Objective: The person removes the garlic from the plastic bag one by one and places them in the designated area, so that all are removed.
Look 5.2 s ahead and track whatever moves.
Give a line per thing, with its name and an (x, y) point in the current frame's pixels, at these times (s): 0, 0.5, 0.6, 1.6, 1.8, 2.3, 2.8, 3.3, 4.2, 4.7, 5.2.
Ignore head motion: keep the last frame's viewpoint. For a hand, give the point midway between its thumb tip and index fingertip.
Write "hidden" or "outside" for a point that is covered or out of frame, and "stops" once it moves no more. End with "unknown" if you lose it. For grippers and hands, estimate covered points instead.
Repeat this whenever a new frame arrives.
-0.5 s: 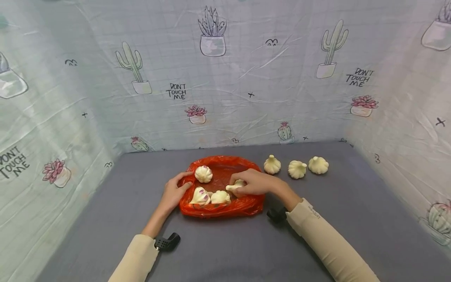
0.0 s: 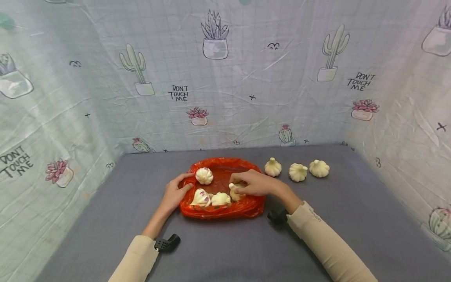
right hand: (231, 190) (230, 191) (230, 191) (231, 190) (231, 190) (229, 193) (229, 191) (231, 184) (233, 203) (236, 217) (239, 223)

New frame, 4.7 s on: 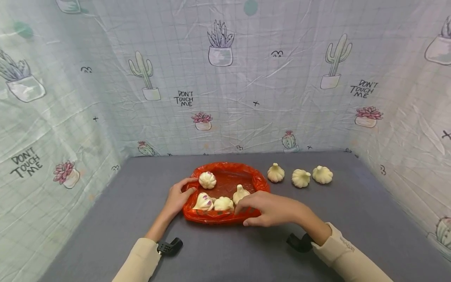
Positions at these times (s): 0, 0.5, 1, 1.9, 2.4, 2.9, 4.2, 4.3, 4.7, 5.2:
white garlic bulb with purple streaks: (241, 197) (241, 197) (241, 197) (241, 197) (241, 197) (242, 197) (248, 183) (248, 183) (246, 187) (245, 190)
right hand: (238, 221) (242, 227) (254, 205) (238, 185) (238, 191) (239, 193) (247, 175) (247, 175) (245, 179) (243, 183)

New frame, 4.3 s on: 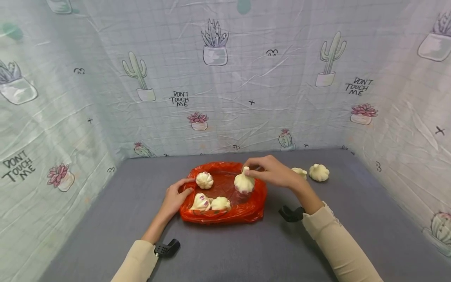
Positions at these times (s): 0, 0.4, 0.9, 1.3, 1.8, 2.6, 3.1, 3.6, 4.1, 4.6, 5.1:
white garlic bulb with purple streaks: (244, 183) (242, 186) (241, 190) (240, 193) (236, 201) (236, 201) (236, 200) (242, 190) (268, 181) (282, 191) (282, 196)
right hand: (243, 174) (241, 179) (239, 182) (237, 185) (234, 199) (235, 199) (236, 199) (240, 185) (267, 175) (279, 185) (279, 190)

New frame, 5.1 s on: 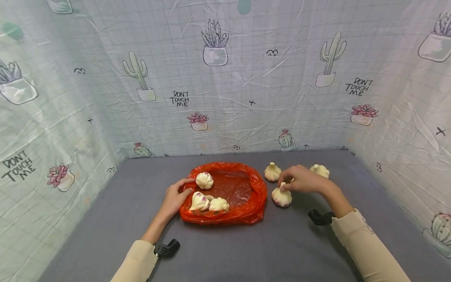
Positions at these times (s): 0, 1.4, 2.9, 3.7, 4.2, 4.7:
white garlic bulb: (218, 204) (218, 204) (218, 205) (220, 205) (225, 203) (227, 196)
right hand: (279, 191) (272, 181) (212, 207) (219, 207) (218, 207) (218, 195)

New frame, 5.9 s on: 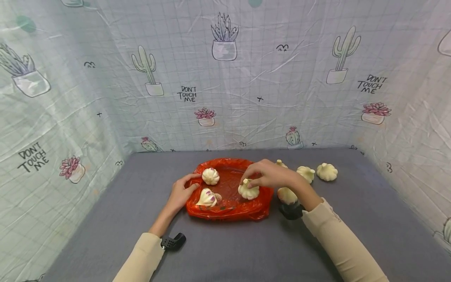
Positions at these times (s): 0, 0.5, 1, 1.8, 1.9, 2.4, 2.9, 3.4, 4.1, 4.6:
white garlic bulb: (249, 190) (255, 187) (260, 186) (260, 190) (260, 191) (259, 191) (259, 191) (256, 192) stops
right hand: (242, 187) (249, 185) (255, 183) (255, 186) (255, 187) (255, 187) (253, 187) stops

